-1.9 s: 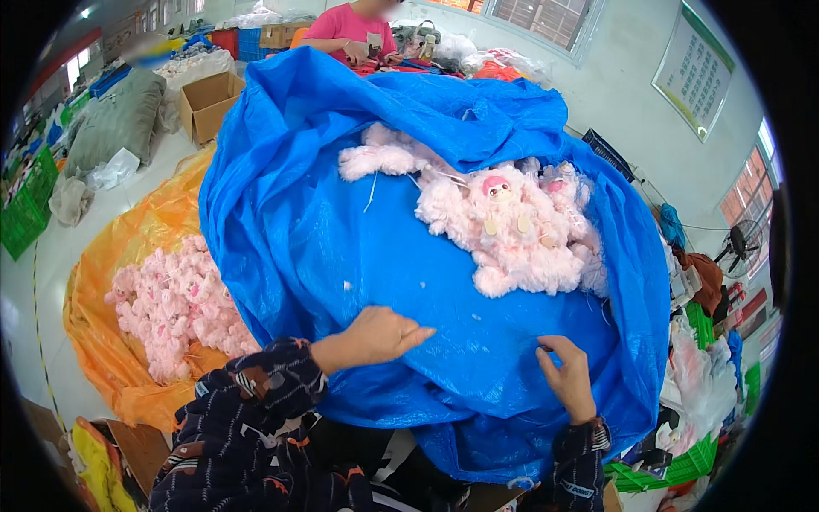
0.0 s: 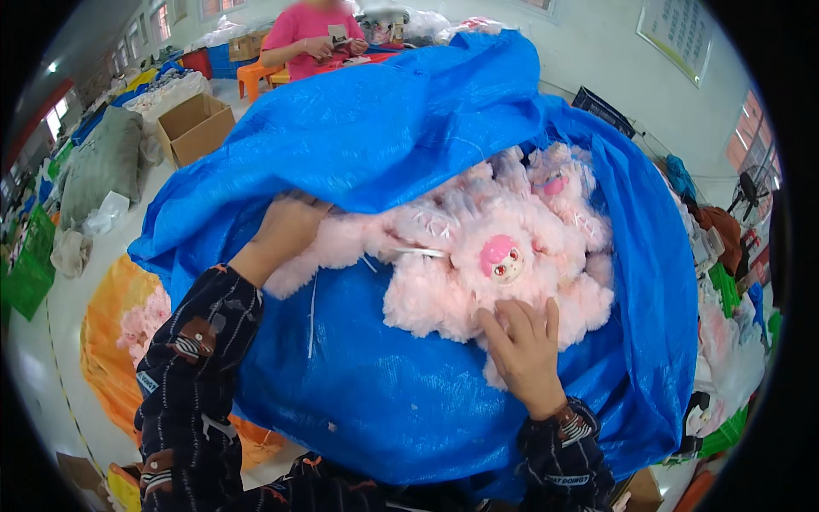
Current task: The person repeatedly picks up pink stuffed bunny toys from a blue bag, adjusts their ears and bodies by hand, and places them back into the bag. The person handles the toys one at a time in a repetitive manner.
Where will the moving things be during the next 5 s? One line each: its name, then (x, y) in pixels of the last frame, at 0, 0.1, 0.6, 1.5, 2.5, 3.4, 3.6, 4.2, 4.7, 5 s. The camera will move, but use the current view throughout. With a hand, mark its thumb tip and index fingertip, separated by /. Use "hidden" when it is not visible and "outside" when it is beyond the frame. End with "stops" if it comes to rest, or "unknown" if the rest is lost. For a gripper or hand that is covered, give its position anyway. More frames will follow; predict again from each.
pink plush bunny: (330, 243) (327, 243) (360, 280) (413, 335) (410, 391) (440, 418) (423, 390) (421, 403) (410, 395) (415, 391)
pink plush bunny: (505, 269) (505, 274) (534, 311) (565, 329) stops
large blue tarp bag: (416, 288) (421, 294) (410, 348) stops
left hand: (318, 219)/(330, 196) (317, 218)/(319, 199) (349, 252)/(323, 221) (419, 411)/(424, 378) (400, 450)/(404, 409) (405, 464)/(412, 410) (400, 451)/(406, 401) (414, 446)/(417, 408) (409, 449)/(420, 408) (410, 447)/(414, 402)
right hand: (498, 338)/(485, 314) (504, 339)/(492, 314) (539, 359)/(546, 342) (487, 412)/(505, 387) (428, 453)/(452, 415) (541, 430)/(537, 413) (508, 436)/(503, 424) (462, 449)/(459, 432) (438, 459)/(449, 454) (447, 454)/(445, 448)

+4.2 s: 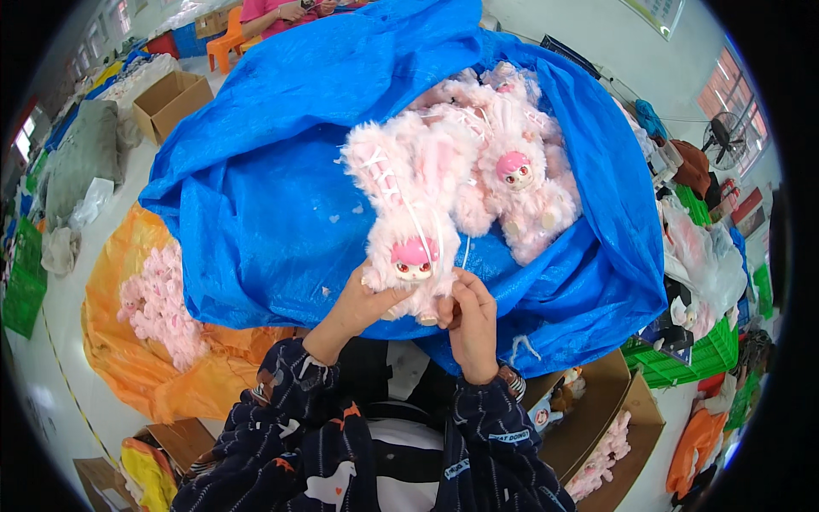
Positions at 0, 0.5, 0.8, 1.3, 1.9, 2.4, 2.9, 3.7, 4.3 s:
pink plush bunny: (409, 237) (399, 230) (404, 231) (404, 231) (433, 250) (378, 223) (382, 213) hidden hidden
pink plush bunny: (522, 177) (522, 177) (522, 177) (522, 177) (522, 177) (522, 177) (522, 177) (509, 177) (446, 212)
left hand: (410, 289)/(408, 257) (406, 293)/(410, 256) (407, 297)/(405, 257) (398, 312)/(391, 263) (414, 309)/(392, 270) (384, 276)/(384, 253) (363, 273)/(366, 253) (283, 241)/(293, 228) (450, 268)/(454, 252)
right hand: (453, 289)/(448, 275) (434, 306)/(442, 298) (441, 302)/(438, 299) (425, 303)/(421, 261) (399, 310)/(424, 277) (424, 295)/(439, 266) (399, 313)/(408, 293) (530, 215)/(551, 191) (464, 285)/(476, 269)

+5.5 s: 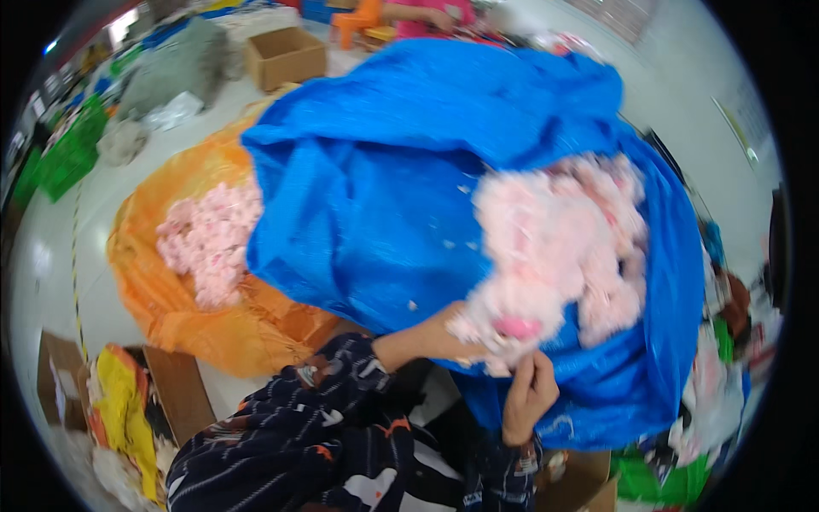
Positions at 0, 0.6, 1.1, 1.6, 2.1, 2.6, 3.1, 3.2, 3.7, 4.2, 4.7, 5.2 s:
pink plush bunny: (522, 288) (513, 283) (521, 308) (524, 308) (520, 314) (511, 276) (490, 268) (490, 267) (290, 128) hidden hidden hidden
pink plush bunny: (585, 242) (585, 242) (585, 242) (585, 242) (585, 242) (585, 242) (585, 242) (585, 242) (567, 239) (584, 302) (586, 309) (562, 305)
left hand: (493, 353)/(507, 321) (500, 340)/(505, 313) (480, 360)/(494, 326) (474, 364)/(489, 329) (484, 351)/(491, 313) (479, 325)/(485, 297) (469, 331)/(475, 300) (464, 329)/(469, 299) (312, 179)/(334, 151) (496, 313)/(522, 268) (528, 358)/(536, 310) (516, 321)/(521, 303)
right hand: (528, 358)/(528, 351) (470, 360)/(482, 349) (508, 372)/(543, 344) (498, 364)/(523, 326) (481, 348)/(526, 322) (510, 344)/(518, 333) (501, 355)/(514, 341) (482, 359)/(500, 345) (549, 299)/(570, 283) (568, 341)/(579, 325) (595, 355)/(609, 327) (538, 346)/(538, 343)

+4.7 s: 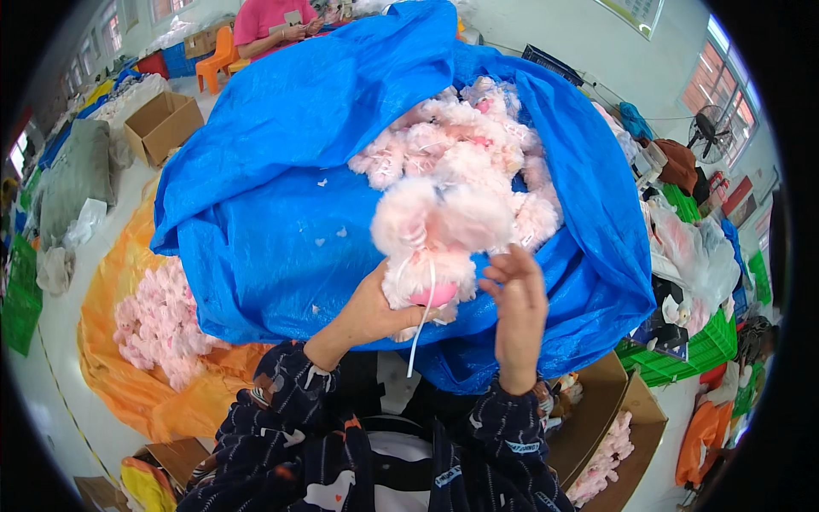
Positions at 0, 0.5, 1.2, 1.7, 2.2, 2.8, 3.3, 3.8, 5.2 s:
pink plush bunny: (433, 250) (409, 256) (398, 247) (388, 244) (362, 242) (140, 229) hidden hidden hidden
pink plush bunny: (473, 170) (473, 170) (473, 170) (473, 170) (473, 170) (484, 187) (467, 194) (454, 266) (410, 264)
left hand: (433, 316)/(427, 265) (404, 285)/(412, 265) (403, 308)/(408, 285) (396, 297)/(400, 274) (358, 304)/(357, 280) (149, 250)/(163, 229) (377, 290)/(371, 258) (415, 294)/(410, 257) (400, 316)/(399, 286)
right hand: (505, 285)/(511, 250) (445, 300)/(447, 296) (458, 295)/(445, 290) (421, 324)/(425, 312) (404, 330)/(408, 318) (501, 233)/(506, 228) (501, 223)/(501, 226) (456, 303)/(454, 298) (433, 314)/(451, 270)

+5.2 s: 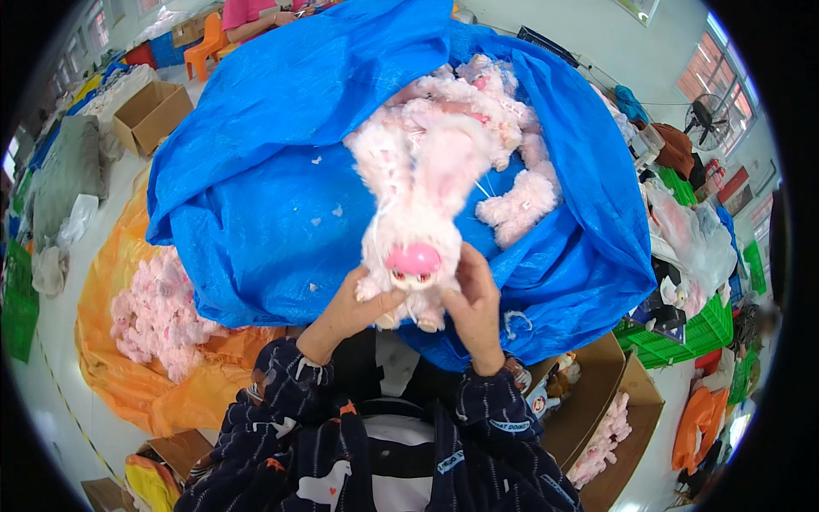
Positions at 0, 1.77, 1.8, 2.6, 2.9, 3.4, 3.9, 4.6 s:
pink plush bunny: (415, 237) (393, 229) (393, 228) (340, 245) (344, 252) (107, 217) hidden hidden
pink plush bunny: (525, 201) (525, 201) (525, 201) (525, 201) (525, 201) (536, 195) (524, 205) (410, 274)
left hand: (399, 294)/(398, 264) (400, 292)/(395, 270) (401, 292)/(395, 269) (353, 258)/(349, 226) (342, 253)/(347, 234) (140, 259)/(146, 220) (360, 273)/(360, 250) (399, 255)/(410, 244)
right hand: (434, 292)/(451, 247) (433, 295)/(436, 293) (434, 294)/(436, 293) (405, 322)/(423, 288) (394, 324)/(414, 283) (486, 237)/(507, 209) (517, 236)/(522, 222) (468, 285)/(465, 240)

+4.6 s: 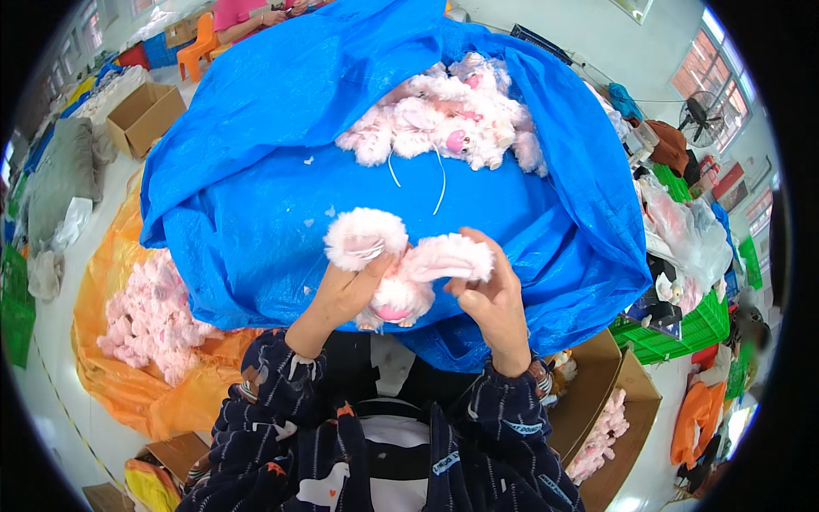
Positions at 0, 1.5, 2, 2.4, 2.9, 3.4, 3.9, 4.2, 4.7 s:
pink plush bunny: (401, 275) (453, 293) (450, 289) (443, 294) (442, 294) (432, 291) (429, 279) (406, 232) (379, 218)
left hand: (390, 254)/(402, 243) (414, 354)/(425, 312) (411, 349)/(421, 303) (415, 347)/(422, 304) (417, 346)/(421, 305) (410, 342)/(413, 297) (402, 337)/(403, 294) (396, 301)/(394, 262) (387, 283)/(390, 255)
right hand: (460, 284)/(457, 238) (501, 251)/(497, 232) (520, 234)/(527, 207) (459, 242)/(478, 207) (464, 220)/(470, 206) (508, 212)/(493, 235) (592, 220)/(574, 246) (508, 264)/(495, 278) (410, 311)/(426, 289)

